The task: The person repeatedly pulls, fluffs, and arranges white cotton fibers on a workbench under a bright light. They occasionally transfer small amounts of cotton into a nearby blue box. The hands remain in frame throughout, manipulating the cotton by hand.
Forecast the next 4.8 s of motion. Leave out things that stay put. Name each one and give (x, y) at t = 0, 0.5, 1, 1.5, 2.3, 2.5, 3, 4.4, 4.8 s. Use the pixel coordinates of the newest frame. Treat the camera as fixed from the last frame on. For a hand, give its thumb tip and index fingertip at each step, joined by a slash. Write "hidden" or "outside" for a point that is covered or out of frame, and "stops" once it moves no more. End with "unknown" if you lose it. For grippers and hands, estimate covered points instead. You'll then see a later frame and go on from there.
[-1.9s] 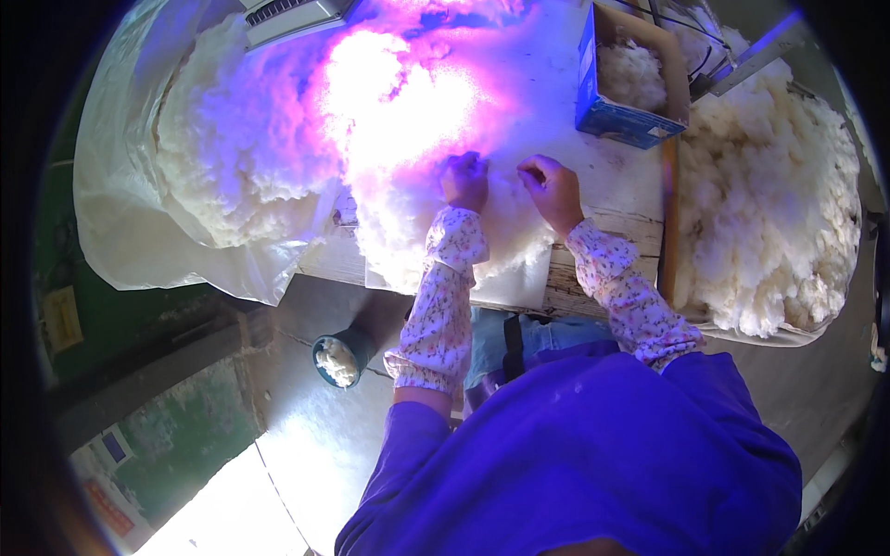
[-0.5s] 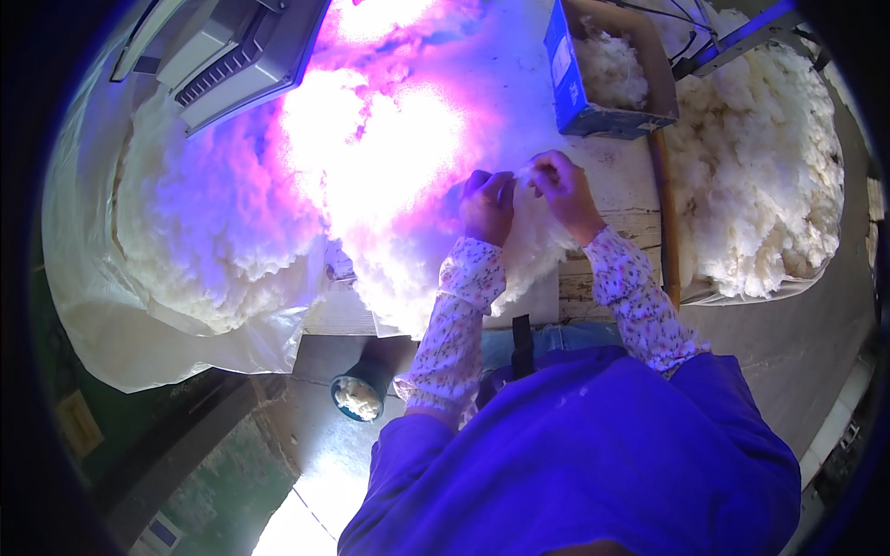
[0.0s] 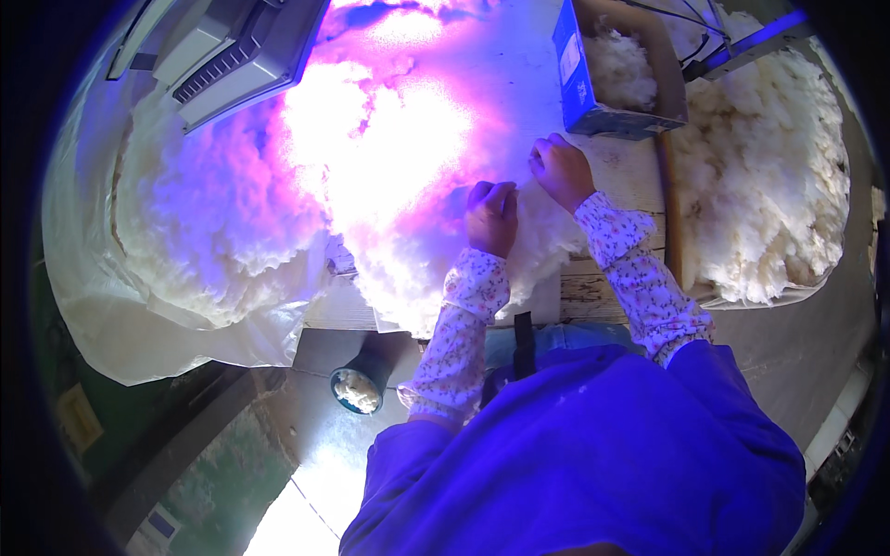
large fluffy white cotton clump: (473, 234) (477, 226) (483, 216) (485, 196) (464, 224) (470, 221) (462, 218) (473, 215) (461, 233)
small white cotton tuft: (531, 161) (604, 95) (634, 44) hidden hidden hidden hidden hidden hidden
left hand: (515, 191)/(513, 184) (507, 192)/(503, 183) (504, 237)/(469, 208) (451, 206)/(434, 185) (472, 205)/(461, 200) (457, 208)/(440, 206) (472, 217)/(468, 221) (473, 223)/(466, 207) (473, 217)/(465, 208)
right hand: (536, 157)/(536, 151) (614, 91)/(610, 86) (639, 109)/(647, 104) (559, 197)/(564, 162) (527, 231)/(512, 199) (540, 225)/(525, 194) (536, 211)/(530, 168) (572, 164)/(578, 147) (498, 197)/(488, 183)

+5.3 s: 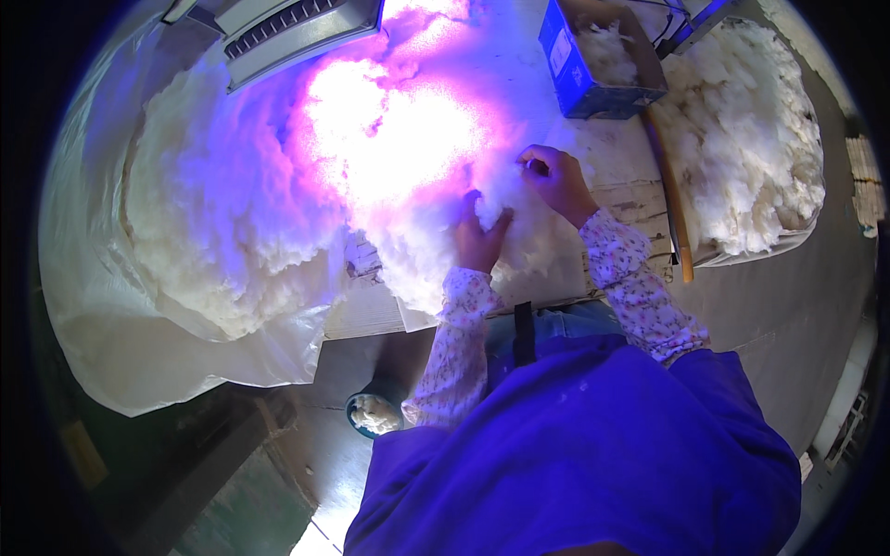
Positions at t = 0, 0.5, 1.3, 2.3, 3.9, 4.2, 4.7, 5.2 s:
large fluffy white cotton clump: (480, 215) (489, 220) (487, 221) (500, 200) (484, 184) (483, 188) (459, 192) (474, 199)
small white cotton tuft: hidden (530, 166) hidden (628, 53) hidden hidden hidden hidden
left hand: (508, 210)/(478, 184) (511, 185)/(506, 172) (498, 177)/(488, 173) (501, 206)/(485, 193) (491, 197)/(480, 183) (486, 207)/(466, 185) (490, 232)/(483, 215) (456, 202)/(427, 191)
right hand: (521, 171)/(522, 164) (539, 169)/(538, 164) (545, 192)/(545, 189) (625, 52)/(632, 46) (534, 175)/(535, 138) (559, 163)/(564, 133) (442, 154)/(439, 106) (483, 154)/(483, 128)

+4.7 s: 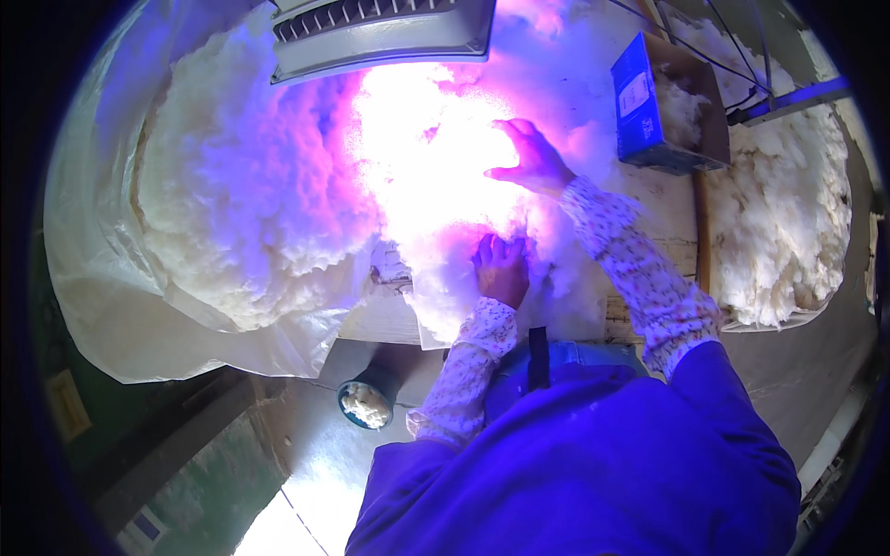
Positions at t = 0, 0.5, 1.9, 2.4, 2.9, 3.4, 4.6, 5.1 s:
large fluffy white cotton clump: (501, 215) (514, 224) (533, 231) (539, 234) (544, 228) (545, 233) (548, 198) (553, 207)
small white cotton tuft: hidden hidden hidden (546, 193) (672, 100) hidden hidden hidden
left hand: (523, 259)/(519, 241) (499, 229)/(471, 211) (505, 190)/(489, 178) (506, 188)/(513, 193) (492, 205)/(496, 208) (492, 206)/(494, 214) (480, 175)/(496, 187) (497, 195)/(472, 184)
right hand: (492, 174)/(499, 121) (531, 178)/(536, 151) (532, 198)/(530, 185) (547, 193)/(545, 182) (666, 112)/(666, 106) (618, 153)/(622, 123) (587, 191)/(586, 165) (609, 199)/(601, 182)

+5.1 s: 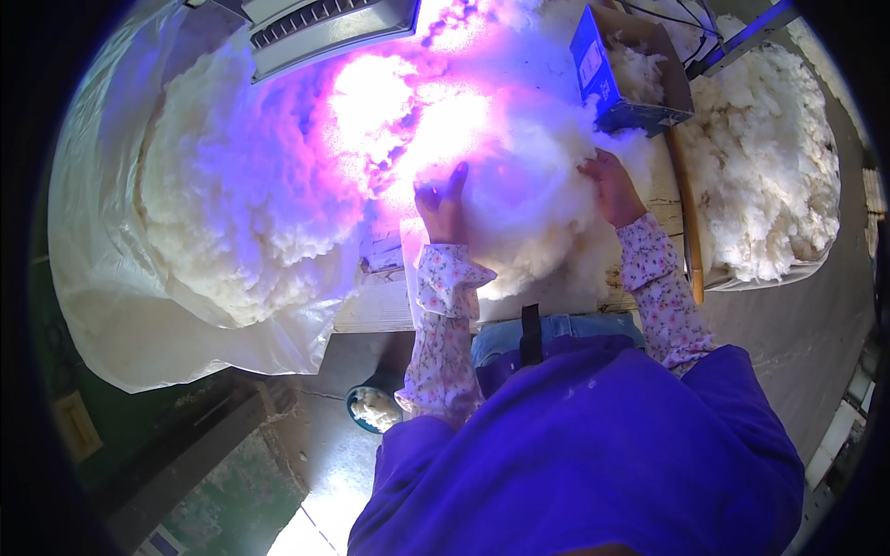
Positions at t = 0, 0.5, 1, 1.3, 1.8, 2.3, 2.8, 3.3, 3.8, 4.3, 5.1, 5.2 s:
large fluffy white cotton clump: (526, 181) (531, 192) (536, 203) (539, 193) (538, 191) (532, 199) (536, 193) (520, 199) (515, 207) (524, 213) (527, 204) (527, 204)
small white cotton tuft: hidden hidden (547, 152) (627, 76) (636, 80) hidden hidden hidden hidden hidden hidden hidden
left hand: (467, 172)/(443, 166) (524, 178)/(502, 151) (510, 183)/(501, 164) (500, 176)/(489, 160) (514, 201)/(522, 164) (535, 216)/(538, 179) (501, 180)/(484, 157) (433, 208)/(400, 193) (460, 214)/(458, 209) (485, 214)/(480, 207) (415, 205)/(407, 214) (423, 203)/(413, 211)
right hand: (579, 166)/(569, 151) (558, 160)/(552, 134) (558, 153)/(558, 146) (631, 82)/(631, 77) (635, 84)/(631, 78) (524, 152)/(519, 145) (615, 90)/(607, 86) (656, 82)/(658, 75) (535, 169)/(530, 161) (516, 195)/(517, 190) (653, 64)/(657, 61) (655, 65)/(660, 65)

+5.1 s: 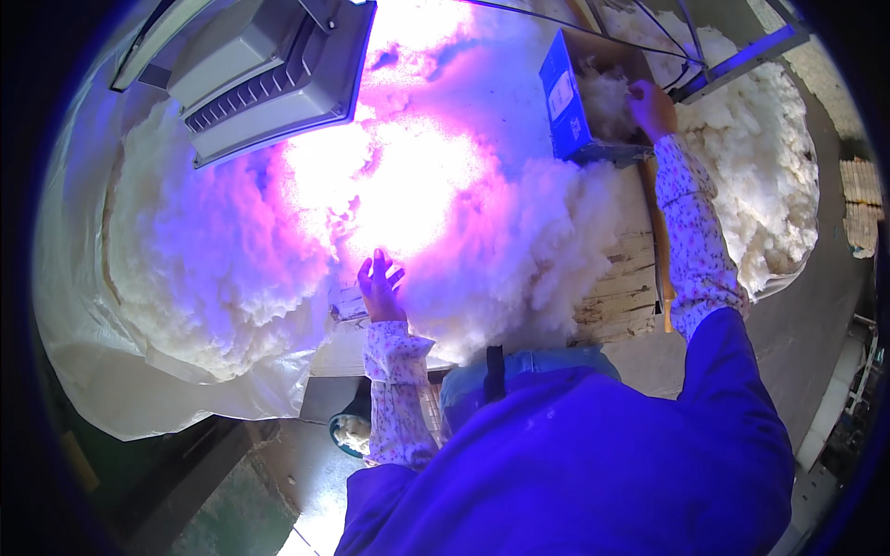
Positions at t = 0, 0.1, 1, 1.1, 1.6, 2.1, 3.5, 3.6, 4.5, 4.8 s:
large fluffy white cotton clump: (494, 243) (494, 243) (492, 220) (489, 206) (501, 234) (504, 226) (492, 213) stops
left hand: (381, 251)/(374, 256) (389, 247)/(379, 251) (432, 215)/(426, 205) (398, 223)/(405, 212) (448, 230)/(447, 219) (434, 267)/(433, 260) (406, 243)/(434, 237) (415, 241)/(441, 235) (455, 241)/(450, 237) (423, 256)/(393, 237)
right hand: (627, 88)/(632, 84) (630, 89)/(635, 89) (529, 193)/(532, 171) (567, 177)/(562, 163) (553, 189)/(540, 175) (510, 279)/(516, 226) (533, 209)/(517, 192) (524, 214)/(510, 194) (526, 226)/(526, 205) (582, 213)/(588, 183)

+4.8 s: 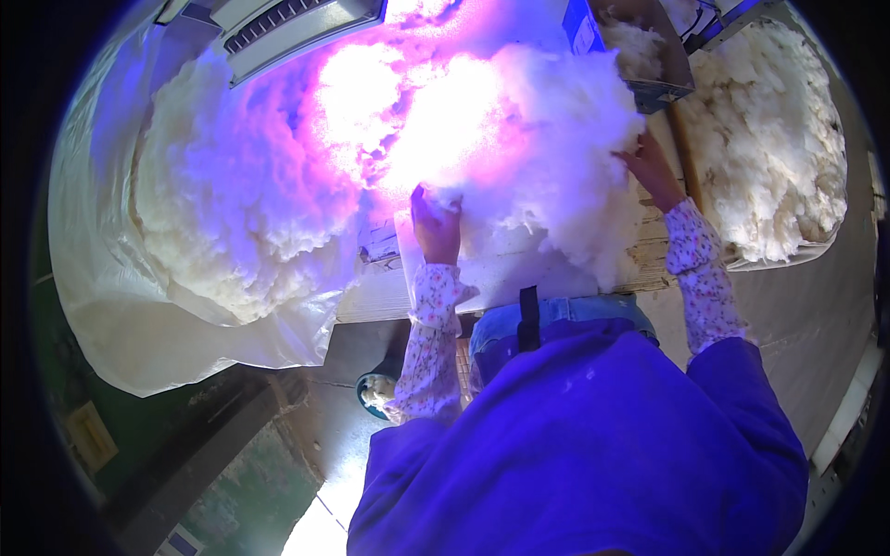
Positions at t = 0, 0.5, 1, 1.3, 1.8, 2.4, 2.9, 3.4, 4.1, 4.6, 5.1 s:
large fluffy white cotton clump: (528, 153) (521, 157) (536, 152) (497, 142) (497, 158) (495, 148) (495, 148) (495, 148) (511, 136) (501, 137) (492, 130)
small white cotton tuft: hidden hidden hidden hidden hidden hidden (548, 89) (654, 44) hidden hidden hidden
left hand: (454, 195)/(424, 178) (526, 239)/(528, 210) (473, 160)/(460, 147) (459, 155)/(440, 146) (404, 218)/(367, 208) (483, 227)/(442, 185) (489, 208)/(445, 170) (498, 252)/(470, 190) (442, 184)/(439, 162) (462, 181)/(456, 166) (416, 180)/(425, 167)
right hand: (613, 154)/(618, 128) (568, 219)/(569, 206) (590, 93)/(568, 45) (536, 110)/(541, 85) (581, 123)/(587, 87) (510, 103)/(511, 72) (565, 94)/(561, 94) (657, 47)/(660, 37) (567, 138)/(564, 108) (519, 146)/(523, 104) (570, 135)/(570, 117)

